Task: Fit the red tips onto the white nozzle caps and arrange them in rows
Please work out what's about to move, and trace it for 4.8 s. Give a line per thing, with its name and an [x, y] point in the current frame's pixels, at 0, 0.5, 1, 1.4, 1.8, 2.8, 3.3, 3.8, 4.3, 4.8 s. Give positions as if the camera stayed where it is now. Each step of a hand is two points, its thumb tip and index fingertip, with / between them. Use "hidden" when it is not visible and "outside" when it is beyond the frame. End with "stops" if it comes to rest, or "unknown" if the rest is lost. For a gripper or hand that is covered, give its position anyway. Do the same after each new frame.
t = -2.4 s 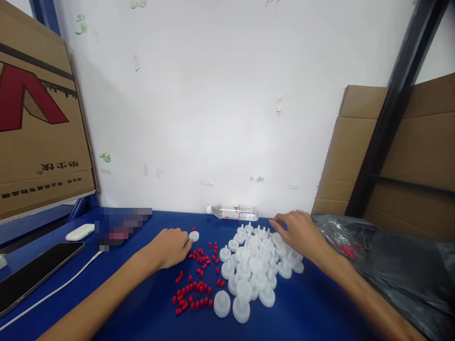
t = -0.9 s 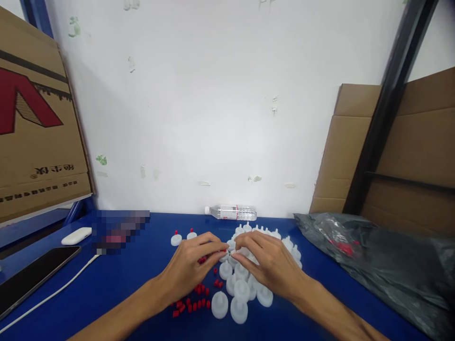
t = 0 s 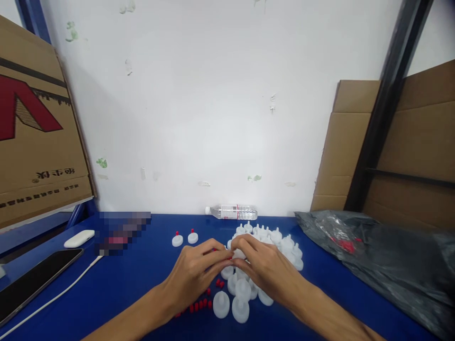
white nozzle cap: [235, 250] [232, 248] [232, 248] [229, 257] [228, 259] [204, 235] [203, 240] stops
white nozzle cap: hidden hidden hidden hidden hidden hidden [277, 235] [269, 224] [240, 238] [234, 244]
small red tip: hidden hidden [221, 247] [220, 257] hidden hidden hidden hidden hidden hidden
left hand: [228, 261]/[236, 254] [219, 249]/[228, 246] [221, 250]/[226, 246] [216, 256]/[222, 262] [215, 257]/[225, 263] [203, 231]/[204, 232] [206, 235]/[210, 233] [210, 244]/[211, 247] [218, 240]/[223, 241] [225, 245]/[230, 244]
right hand: [234, 259]/[231, 251] [232, 259]/[223, 230] [235, 261]/[229, 228] [237, 267]/[223, 239] [237, 270]/[221, 246] [272, 224]/[274, 228] [277, 236]/[277, 235] [269, 225]/[268, 222] [242, 248]/[236, 229] [240, 252]/[234, 232]

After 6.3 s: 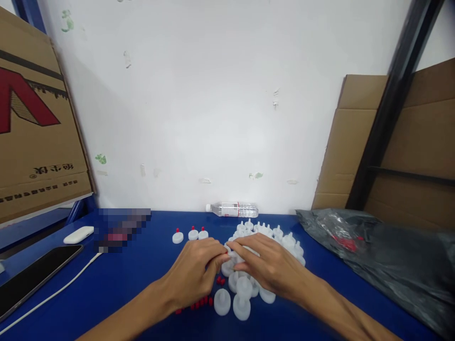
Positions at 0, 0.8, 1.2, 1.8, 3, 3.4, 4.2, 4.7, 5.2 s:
white nozzle cap: [232, 252] [214, 234] stops
white nozzle cap: hidden hidden hidden hidden hidden [237, 259] [177, 237] [233, 247] [234, 251]
left hand: [226, 254]/[221, 272] [210, 232]/[217, 232] [210, 231]/[218, 227] [192, 245]/[196, 249] [194, 242]/[196, 245] [197, 238]/[199, 240] [219, 247]/[229, 242] [222, 246]/[228, 245] [224, 247]/[228, 253]
right hand: [236, 266]/[230, 247] [253, 239]/[243, 236] [250, 242]/[241, 240] [247, 256]/[235, 254] [244, 255]/[233, 252] [241, 265]/[240, 274] [255, 249]/[244, 264] [248, 253]/[237, 249] [239, 261]/[229, 239]

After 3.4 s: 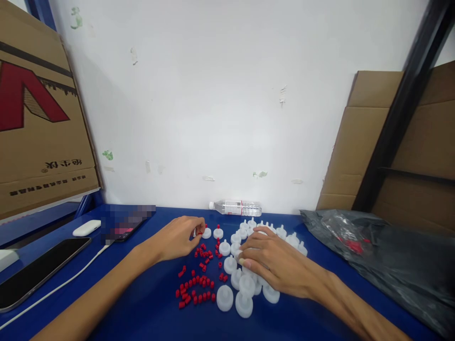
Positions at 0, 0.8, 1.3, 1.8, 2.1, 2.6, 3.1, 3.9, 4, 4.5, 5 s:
white nozzle cap: [240, 256] [181, 233] [236, 244] [237, 248] [235, 252] [202, 211] [171, 233] [178, 236] [180, 238] hidden hidden
left hand: [200, 235]/[202, 237] [222, 244]/[232, 240] [225, 243]/[231, 242] [227, 244]/[231, 250] [228, 249]/[226, 265] [195, 209]/[193, 217] [171, 224]/[165, 230] [183, 215]/[180, 225] [190, 217]/[188, 226] [203, 231]/[198, 240] [203, 236]/[203, 242]
right hand: [244, 262]/[243, 271] [258, 247]/[247, 261] [251, 251]/[241, 246] [242, 258]/[233, 236] [243, 263]/[233, 240] [257, 230]/[250, 231] [250, 244]/[247, 250] [248, 250]/[249, 255] [248, 252]/[249, 258] [249, 249]/[247, 254] [254, 258]/[258, 255]

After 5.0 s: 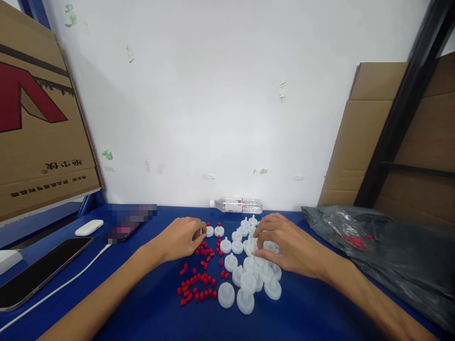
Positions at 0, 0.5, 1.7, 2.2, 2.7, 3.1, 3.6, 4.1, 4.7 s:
white nozzle cap: hidden [263, 237] [255, 226] [252, 228] [249, 228] [249, 230] [248, 236] [238, 247] [238, 246]
small red tip: hidden hidden hidden hidden hidden hidden [211, 234] [229, 246] [230, 247]
left hand: [203, 234]/[204, 240] [202, 239]/[206, 243] [198, 241]/[199, 245] [195, 243]/[199, 245] [196, 243]/[198, 246] [194, 242]/[199, 243] [209, 234]/[211, 235] [231, 249]/[230, 248] [228, 246]/[232, 252]
right hand: [255, 255]/[259, 252] [258, 251]/[264, 250] [258, 233]/[249, 222] [255, 236]/[245, 215] [252, 240]/[243, 219] [250, 241]/[242, 221] [249, 245]/[245, 232] [245, 257]/[244, 246] [243, 265]/[241, 249]

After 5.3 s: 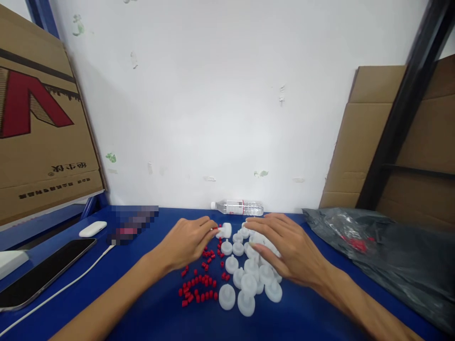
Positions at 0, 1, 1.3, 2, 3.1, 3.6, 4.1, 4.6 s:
white nozzle cap: [225, 230] hidden hidden hidden [181, 245] stops
white nozzle cap: hidden hidden hidden [245, 245] [239, 242] [239, 243] [238, 248] [235, 253]
small red tip: [216, 229] hidden hidden hidden [180, 237] stops
left hand: [217, 232]/[217, 233] [198, 233]/[197, 237] [206, 242]/[208, 248] [210, 237]/[215, 243] [229, 235]/[231, 239] [233, 239]/[237, 245] [230, 242]/[228, 259] [232, 242]/[230, 260]
right hand: [253, 244]/[245, 226] [249, 250]/[238, 239] [246, 261]/[233, 243] [247, 256]/[239, 237] [258, 254]/[233, 251] [261, 257]/[234, 256] [254, 255]/[231, 257] [250, 256]/[232, 258]

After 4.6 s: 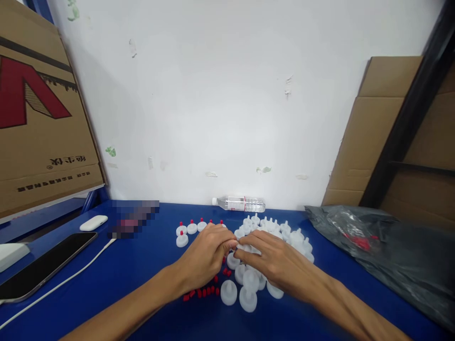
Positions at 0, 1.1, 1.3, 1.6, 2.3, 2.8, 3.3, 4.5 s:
white nozzle cap: [238, 249] hidden hidden hidden hidden hidden [195, 237] [195, 237]
white nozzle cap: hidden hidden hidden [258, 233] [252, 229] [247, 240] [248, 246] [251, 241]
small red tip: hidden hidden hidden hidden hidden [234, 239] [240, 248] [239, 242]
left hand: [234, 239]/[232, 256] [206, 232]/[210, 236] [208, 240]/[212, 245] [208, 240]/[210, 246] [209, 228]/[220, 229] [233, 242]/[244, 236] [242, 250]/[250, 247] [238, 242]/[244, 246]
right hand: [253, 253]/[234, 255] [254, 235]/[246, 230] [255, 233]/[256, 244] [258, 229]/[260, 238] [258, 231]/[253, 228] [250, 248]/[244, 242] [248, 252]/[247, 250] [243, 256]/[241, 231]

